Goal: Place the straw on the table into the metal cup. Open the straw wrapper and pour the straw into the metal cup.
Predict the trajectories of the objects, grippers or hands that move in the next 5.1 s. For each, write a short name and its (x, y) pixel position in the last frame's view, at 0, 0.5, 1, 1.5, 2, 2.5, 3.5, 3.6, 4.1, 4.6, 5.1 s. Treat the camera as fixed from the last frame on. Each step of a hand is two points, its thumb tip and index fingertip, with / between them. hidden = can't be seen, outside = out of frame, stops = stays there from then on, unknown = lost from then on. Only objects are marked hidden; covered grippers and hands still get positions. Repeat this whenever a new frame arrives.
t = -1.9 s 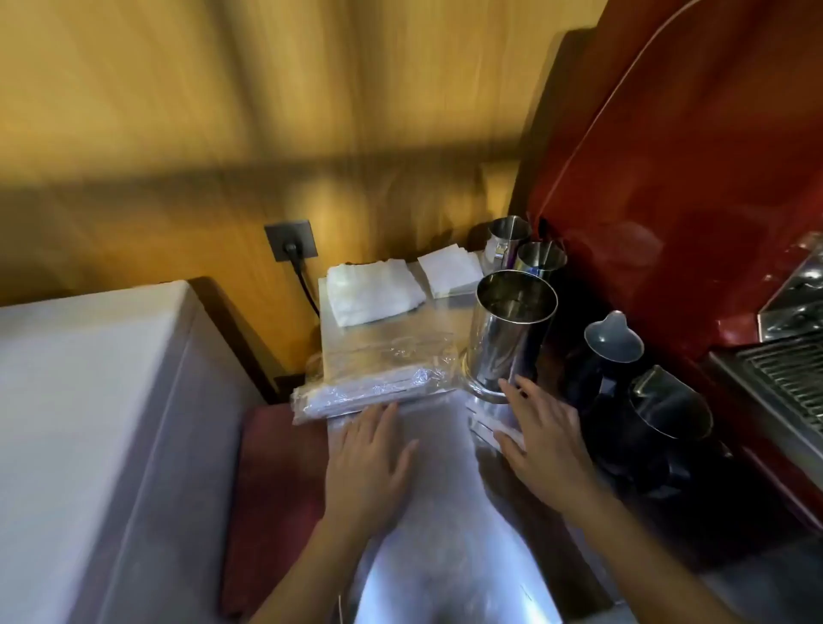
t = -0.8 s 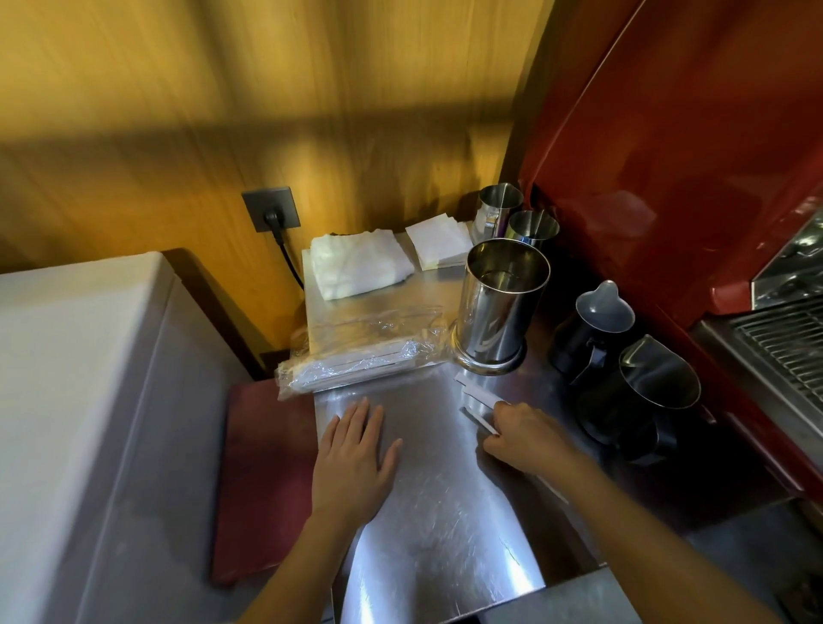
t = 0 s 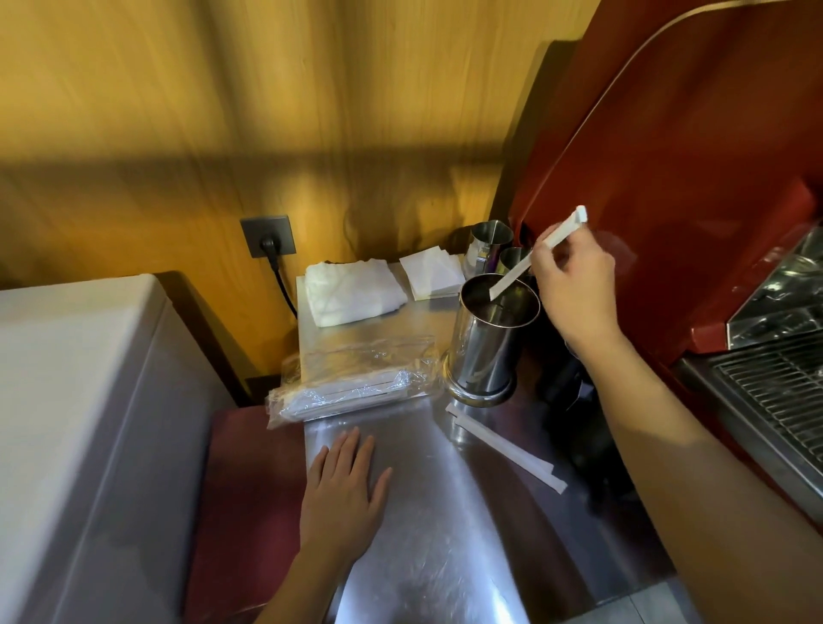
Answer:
pair of paper-wrapped straws: (507, 448) (507, 448) (507, 448) (492, 449) (452, 325) (487, 243) hidden hidden hidden hidden hidden
clear plastic bag: (355, 382) (355, 382) (355, 382) (355, 382) (355, 382) (355, 382) (358, 369) (361, 370) (354, 381) (344, 400) (350, 400)
bundle of paper-wrapped straws: (350, 394) (350, 394) (350, 394) (350, 394) (350, 394) (350, 394) (349, 388) (354, 391) (358, 410) (365, 435) (367, 447)
left hand: (385, 466)/(367, 457) (384, 470)/(368, 464) (383, 475)/(367, 455) (383, 473)/(367, 453) (383, 463)/(368, 462) (381, 458)/(369, 469) (357, 420)/(358, 392) (351, 411)/(349, 375) (345, 450)/(351, 424) (371, 454)/(366, 411) (383, 440)/(376, 423)
right hand: (540, 242)/(536, 238) (492, 287)/(494, 287) (480, 405)/(480, 397) (483, 440)/(489, 424) (483, 339)/(486, 349) (498, 273)/(498, 272) (397, 362)/(390, 346) (388, 381)/(375, 348) (372, 370)/(371, 362) (359, 404)/(363, 374) (370, 366)/(378, 361)

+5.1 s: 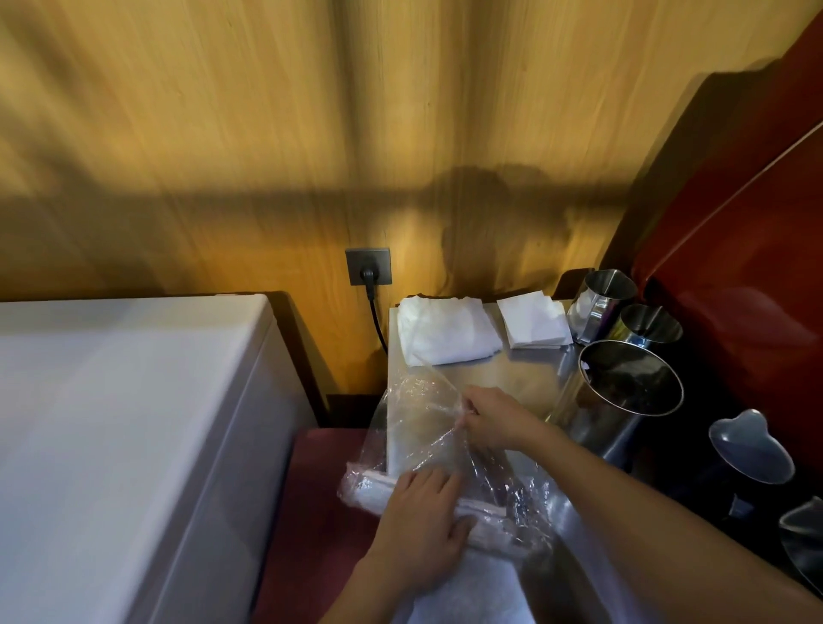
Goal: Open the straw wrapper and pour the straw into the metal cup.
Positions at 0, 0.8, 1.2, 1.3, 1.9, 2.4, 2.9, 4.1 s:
clear plastic bag: (437, 457) (451, 439) (454, 432) (463, 416) (457, 452) (440, 435) (434, 392) (457, 349)
bundle of paper-wrapped straws: (450, 512) (425, 524) (442, 526) (461, 538) (451, 540) (451, 549) (462, 514) (570, 450)
left hand: (471, 515)/(463, 489) (498, 616)/(500, 559) (497, 524)/(489, 515) (499, 451)/(491, 457) (457, 323)/(453, 320) (520, 359)/(530, 287) (496, 284)/(515, 218) (438, 205)/(467, 213)
right hand: (460, 420)/(471, 418) (482, 341)/(481, 340) (478, 332)/(480, 327) (475, 336)/(479, 331) (490, 391)/(481, 327) (518, 346)/(513, 323) (538, 354)/(532, 357) (616, 372)/(611, 380)

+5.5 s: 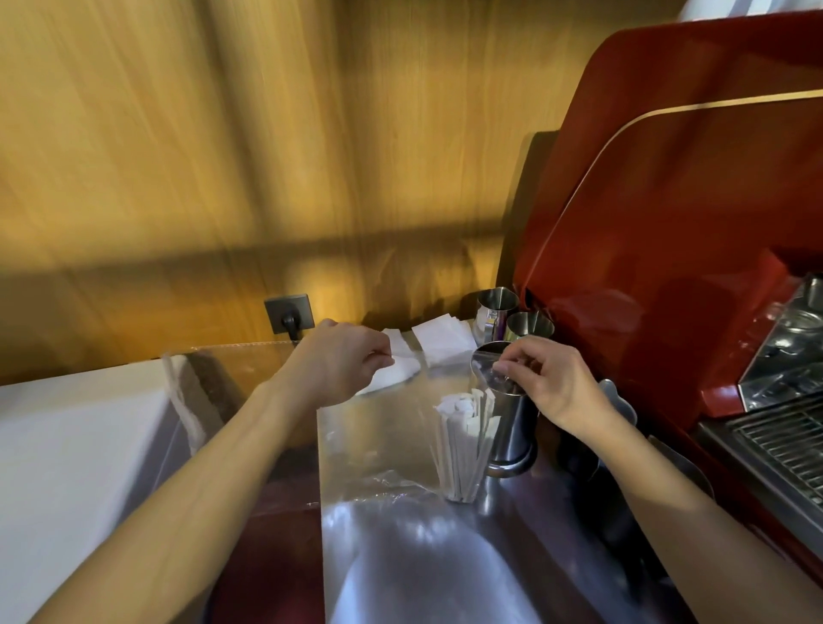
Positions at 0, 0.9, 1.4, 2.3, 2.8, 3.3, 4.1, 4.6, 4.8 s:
clear plastic bag: (354, 425) (352, 431) (369, 435) (364, 415) (377, 404) (426, 315) (624, 252) (684, 261) (652, 262)
bundle of paper-wrapped straws: (464, 444) (397, 468) (418, 473) (386, 465) (384, 457) (437, 403) (575, 375) (651, 398) (643, 395)
left hand: (394, 344)/(392, 353) (352, 365)/(355, 372) (373, 358)/(371, 365) (373, 336)/(373, 346) (392, 326)/(388, 331) (440, 219)/(440, 217) (614, 139)/(602, 139) (659, 155)/(651, 162) (604, 174)/(604, 180)
right hand: (493, 362)/(499, 373) (434, 383)/(430, 384) (433, 408)/(431, 405) (466, 408)/(462, 419) (479, 413)/(476, 415) (540, 353)/(539, 356) (766, 310)/(771, 315) outside outside

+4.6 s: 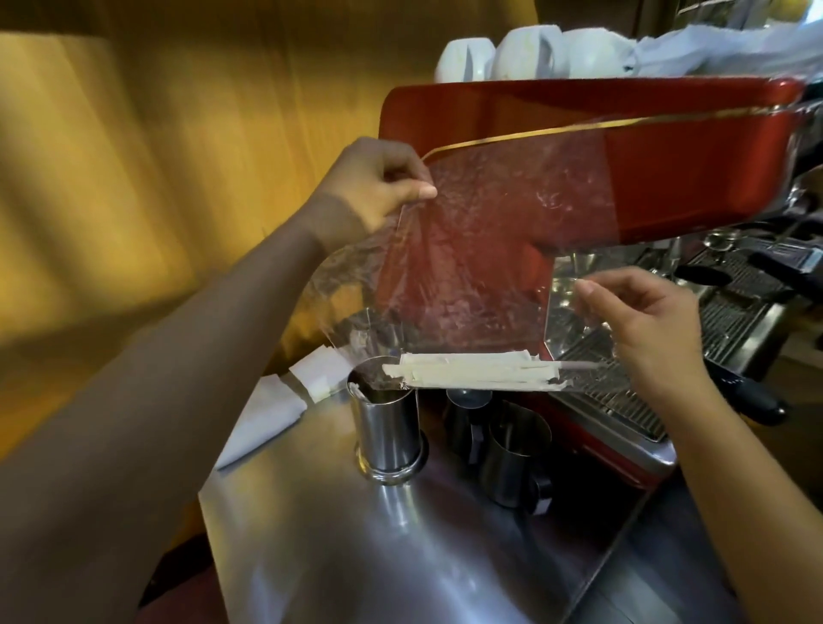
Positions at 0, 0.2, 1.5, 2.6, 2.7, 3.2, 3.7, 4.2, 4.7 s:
clear plastic bag: (469, 264) (451, 268) (365, 279) (351, 269) (347, 266) (352, 288) (350, 251) (343, 239) (347, 259)
bundle of paper-wrapped straws: (476, 372) (471, 371) (405, 349) (406, 325) (404, 324) (396, 345) (403, 327) (387, 346) (388, 382)
left hand: (433, 189)/(431, 193) (402, 206)/(403, 211) (283, 268)/(282, 268) (282, 305)/(281, 297) (278, 301)/(278, 299) (278, 313)/(281, 318) (272, 312)/(278, 315) (265, 309)/(271, 315) (273, 327)/(277, 332)
right hand: (576, 280)/(576, 280) (551, 270)/(551, 272) (440, 253)/(448, 253) (448, 230)/(455, 236) (449, 225)/(457, 232) (438, 263)/(443, 272) (444, 254)/(443, 255) (443, 222)/(445, 224) (434, 290)/(434, 292)

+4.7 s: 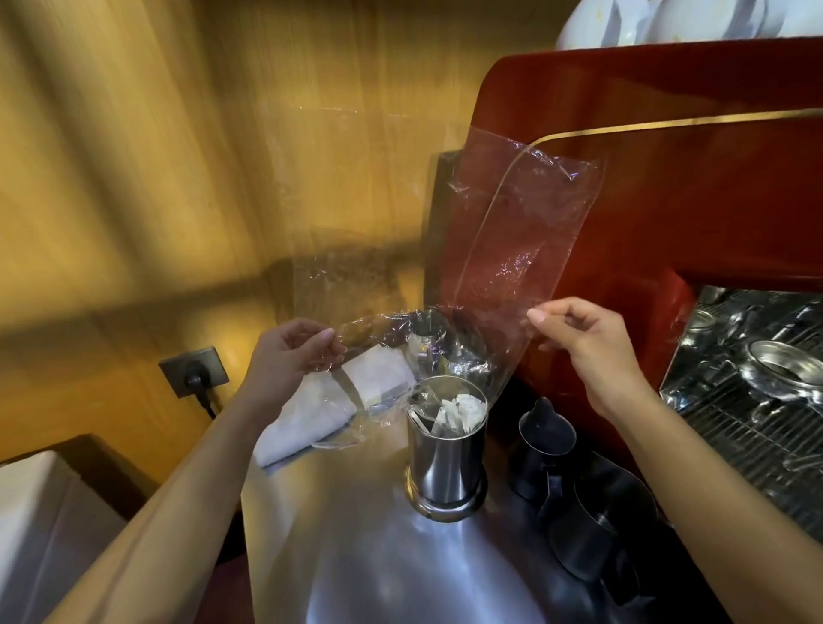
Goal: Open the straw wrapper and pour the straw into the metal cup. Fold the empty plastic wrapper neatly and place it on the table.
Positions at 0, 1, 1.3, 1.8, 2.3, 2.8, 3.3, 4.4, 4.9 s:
clear plastic bag: (424, 264) (385, 249) (376, 263) (357, 388) (348, 457) (356, 489) (349, 455) (342, 510) (273, 570)
left hand: (332, 333)/(336, 339) (307, 312)/(303, 299) (280, 276)/(289, 286) (242, 327)/(244, 339) (223, 440)/(239, 454) (200, 485)/(215, 476) (181, 505)/(230, 498) (204, 516)/(231, 435) (223, 484)/(202, 388)
right hand: (528, 313)/(528, 316) (509, 284)/(508, 291) (508, 277)/(508, 281) (477, 341)/(488, 342) (434, 395)/(440, 403) (441, 390)/(423, 380) (458, 414)/(456, 412) (421, 413)/(403, 370) (350, 460)/(348, 459)

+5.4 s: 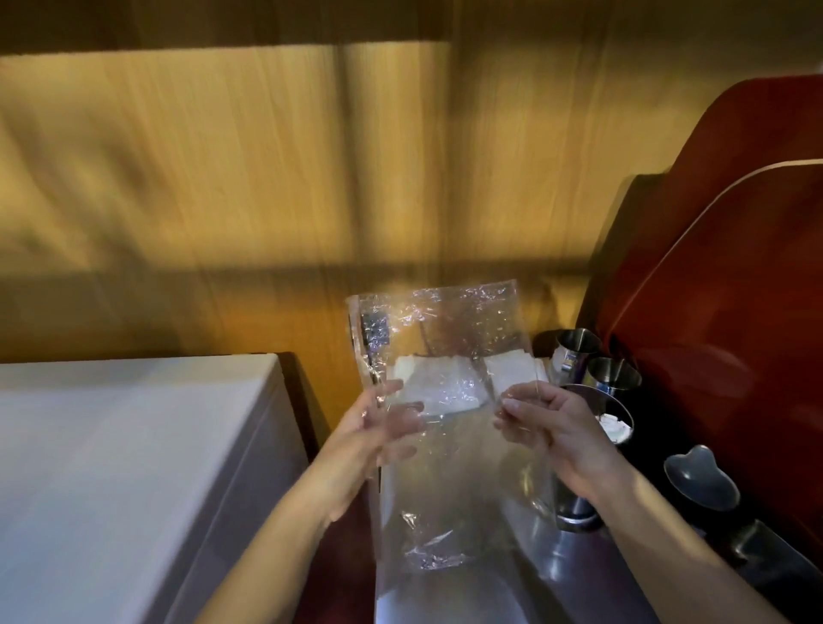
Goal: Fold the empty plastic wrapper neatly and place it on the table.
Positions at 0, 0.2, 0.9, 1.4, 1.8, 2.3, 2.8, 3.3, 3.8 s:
clear plastic bag: (447, 425) (451, 433) (476, 442) (485, 489) (520, 512) (479, 516) (470, 473) (457, 496) (448, 477)
left hand: (420, 421)/(414, 386) (426, 425)/(426, 430) (415, 415)/(416, 428) (385, 446)/(416, 452) (394, 433)/(404, 403) (483, 483)/(477, 486) (447, 433)/(442, 436) (428, 499)/(412, 481) (415, 489)/(410, 466)
right hand: (505, 410)/(502, 399) (513, 413)/(509, 405) (539, 419)/(535, 421) (564, 430)/(557, 429) (539, 453)/(535, 421) (512, 467)/(484, 415) (498, 453)/(497, 446) (484, 470)/(488, 458) (471, 461)/(478, 456)

